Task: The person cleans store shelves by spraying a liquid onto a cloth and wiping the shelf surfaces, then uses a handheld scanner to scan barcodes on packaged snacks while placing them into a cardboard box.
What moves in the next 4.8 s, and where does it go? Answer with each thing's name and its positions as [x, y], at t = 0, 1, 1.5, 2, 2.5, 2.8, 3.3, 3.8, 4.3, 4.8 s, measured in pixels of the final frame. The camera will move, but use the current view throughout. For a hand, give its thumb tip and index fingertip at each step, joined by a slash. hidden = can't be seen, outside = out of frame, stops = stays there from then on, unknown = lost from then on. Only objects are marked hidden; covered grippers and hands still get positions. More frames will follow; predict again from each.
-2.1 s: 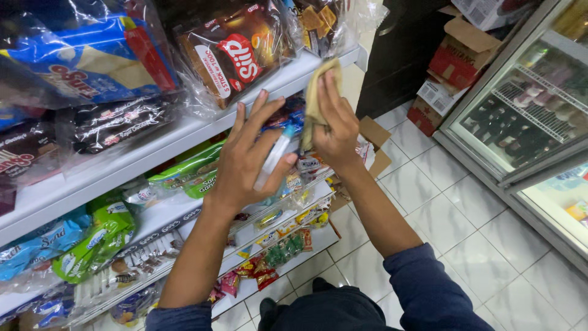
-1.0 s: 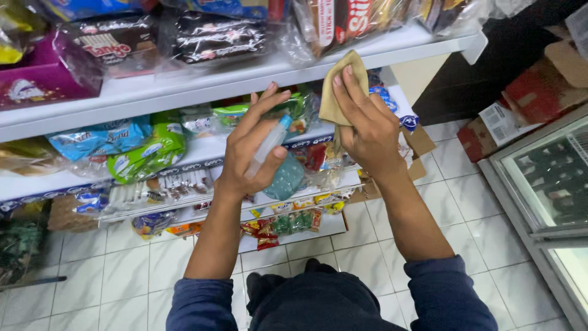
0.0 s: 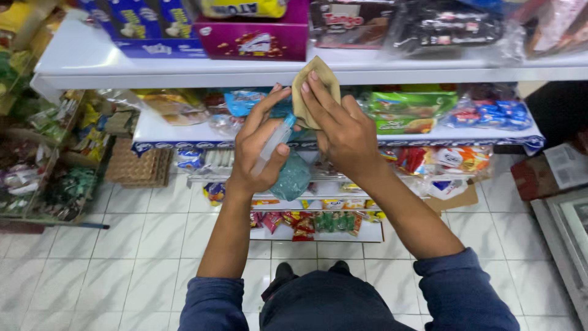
blue spray bottle: [287, 167] [79, 188] [84, 177] [68, 187] [140, 173] [201, 172] [294, 176] [376, 177] [454, 172] [535, 166]
yellow cloth: [314, 90] [49, 95] [100, 99] [44, 96] [136, 88] [208, 85] [321, 86] [417, 90] [507, 95] outside
left hand: [289, 143]/[298, 125] [31, 159]/[70, 141] [26, 147]/[72, 128] [4, 162]/[59, 140] [116, 143]/[149, 129] [200, 138]/[214, 125] [317, 141]/[316, 131] [413, 145]/[409, 133] [502, 149]/[493, 136] outside/[577, 137]
right hand: [322, 123]/[303, 86] [85, 111]/[44, 89] [139, 115]/[90, 94] [83, 110]/[36, 91] [159, 115]/[129, 90] [227, 117]/[199, 89] [336, 114]/[313, 87] [423, 118]/[413, 88] [507, 122]/[506, 91] outside

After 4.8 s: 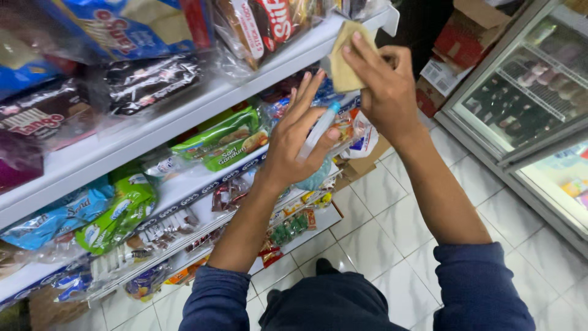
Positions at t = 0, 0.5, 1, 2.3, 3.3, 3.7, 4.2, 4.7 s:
blue spray bottle: [315, 158] [310, 180] [303, 183] [138, 300] outside outside outside outside
yellow cloth: [349, 59] [330, 128] [324, 132] [150, 237] outside outside [87, 318] [119, 291]
left hand: [339, 130]/[333, 115] [320, 164]/[313, 150] [315, 167]/[308, 152] [136, 282]/[135, 271] outside outside outside [81, 330]/[94, 316]
right hand: [367, 75]/[346, 48] [333, 144]/[329, 124] [325, 147]/[324, 127] [169, 236]/[138, 239] outside outside [101, 320]/[79, 317] [132, 305]/[106, 307]

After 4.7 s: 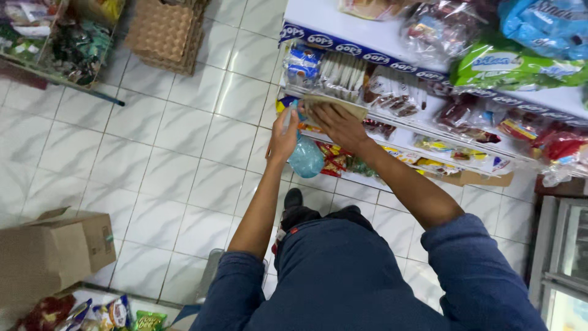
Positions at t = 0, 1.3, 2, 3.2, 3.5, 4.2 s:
blue spray bottle: [304, 152] [330, 157] [362, 164] [464, 166] [466, 166] [577, 202]
yellow cloth: [331, 107] [354, 112] [404, 126] [467, 149] [488, 155] [580, 180]
left hand: [295, 111]/[302, 108] [323, 119]/[328, 117] [371, 128]/[373, 124] [482, 164]/[484, 149] [484, 164]/[487, 151] outside
right hand: [326, 126]/[312, 109] [346, 126]/[330, 111] [382, 141]/[372, 124] [458, 155]/[473, 151] [490, 155]/[507, 152] [563, 182]/[586, 178]

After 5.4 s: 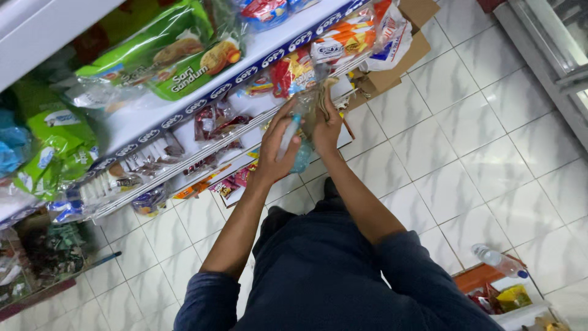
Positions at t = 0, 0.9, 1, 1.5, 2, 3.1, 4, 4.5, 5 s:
blue spray bottle: [298, 147] [190, 212] [181, 217] [143, 242] [137, 268] [228, 251] outside outside outside
yellow cloth: [317, 103] [207, 174] [196, 179] [130, 215] [116, 241] [205, 233] outside outside outside
left hand: [301, 135]/[300, 122] [193, 195]/[193, 182] [183, 200]/[185, 188] [142, 224]/[140, 212] [123, 250]/[125, 237] [236, 230]/[214, 226] outside outside outside
right hand: [319, 111]/[326, 87] [234, 157]/[241, 141] [225, 162]/[231, 146] [171, 197]/[164, 181] [156, 219]/[153, 211] [238, 211]/[237, 211] outside outside outside

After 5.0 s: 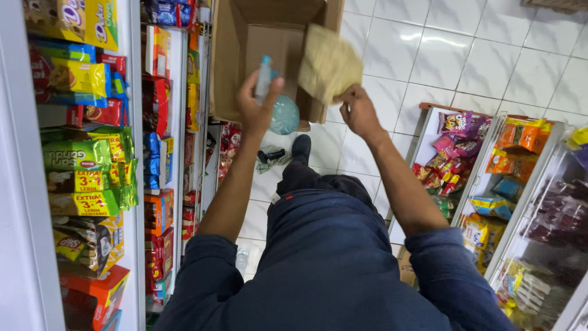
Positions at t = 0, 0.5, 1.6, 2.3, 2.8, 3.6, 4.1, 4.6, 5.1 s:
blue spray bottle: [279, 106] [295, 78] hidden hidden hidden [285, 54] stops
yellow cloth: [329, 64] [327, 66] hidden hidden hidden [330, 52] stops
white checked cloth: [266, 164] [266, 164] [266, 164] [259, 160] [272, 154] [318, 126] [319, 94] [312, 98] [312, 98]
black barcode scanner: [271, 155] [271, 155] [271, 155] [262, 161] [279, 155] [374, 123] [358, 124] [461, 220] [541, 321]
left hand: [279, 82]/[270, 65] [296, 81]/[294, 70] [259, 192]/[276, 180] [263, 162]/[251, 164] [276, 160]/[275, 160] [306, 127]/[300, 115] [318, 130]/[318, 112] [449, 217]/[460, 209] [566, 297]/[570, 294]
right hand: [343, 104]/[335, 98] [324, 99]/[325, 88] [292, 199]/[289, 192] [269, 165]/[264, 156] [278, 167]/[277, 156] [341, 136]/[355, 128] [342, 130]/[349, 120] [440, 211]/[453, 204] [533, 302]/[538, 304]

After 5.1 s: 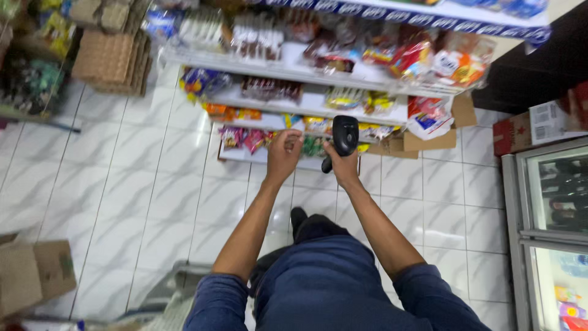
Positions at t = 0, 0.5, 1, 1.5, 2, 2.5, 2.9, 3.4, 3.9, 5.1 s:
black barcode scanner: [344, 138] [353, 70] [362, 73] [334, 116] [234, 182] [182, 250] [130, 315] outside outside outside
dark red biscuit packet strip: [329, 55] [329, 55] [329, 44] [290, 118] [211, 211] [170, 286] [149, 325] outside outside outside
clear plastic bag: [329, 52] [329, 52] [330, 39] [279, 114] [196, 216] [149, 319] outside outside outside outside
left hand: [301, 139]/[299, 134] [327, 64]/[325, 44] [331, 56]/[331, 48] [287, 128]/[282, 123] [191, 235]/[183, 221] [157, 327]/[136, 327] outside outside outside outside
right hand: [325, 146]/[329, 138] [336, 82]/[351, 67] [340, 81]/[347, 75] [313, 123]/[320, 109] [227, 203]/[228, 190] [186, 265]/[186, 250] [145, 315]/[137, 298] outside outside outside

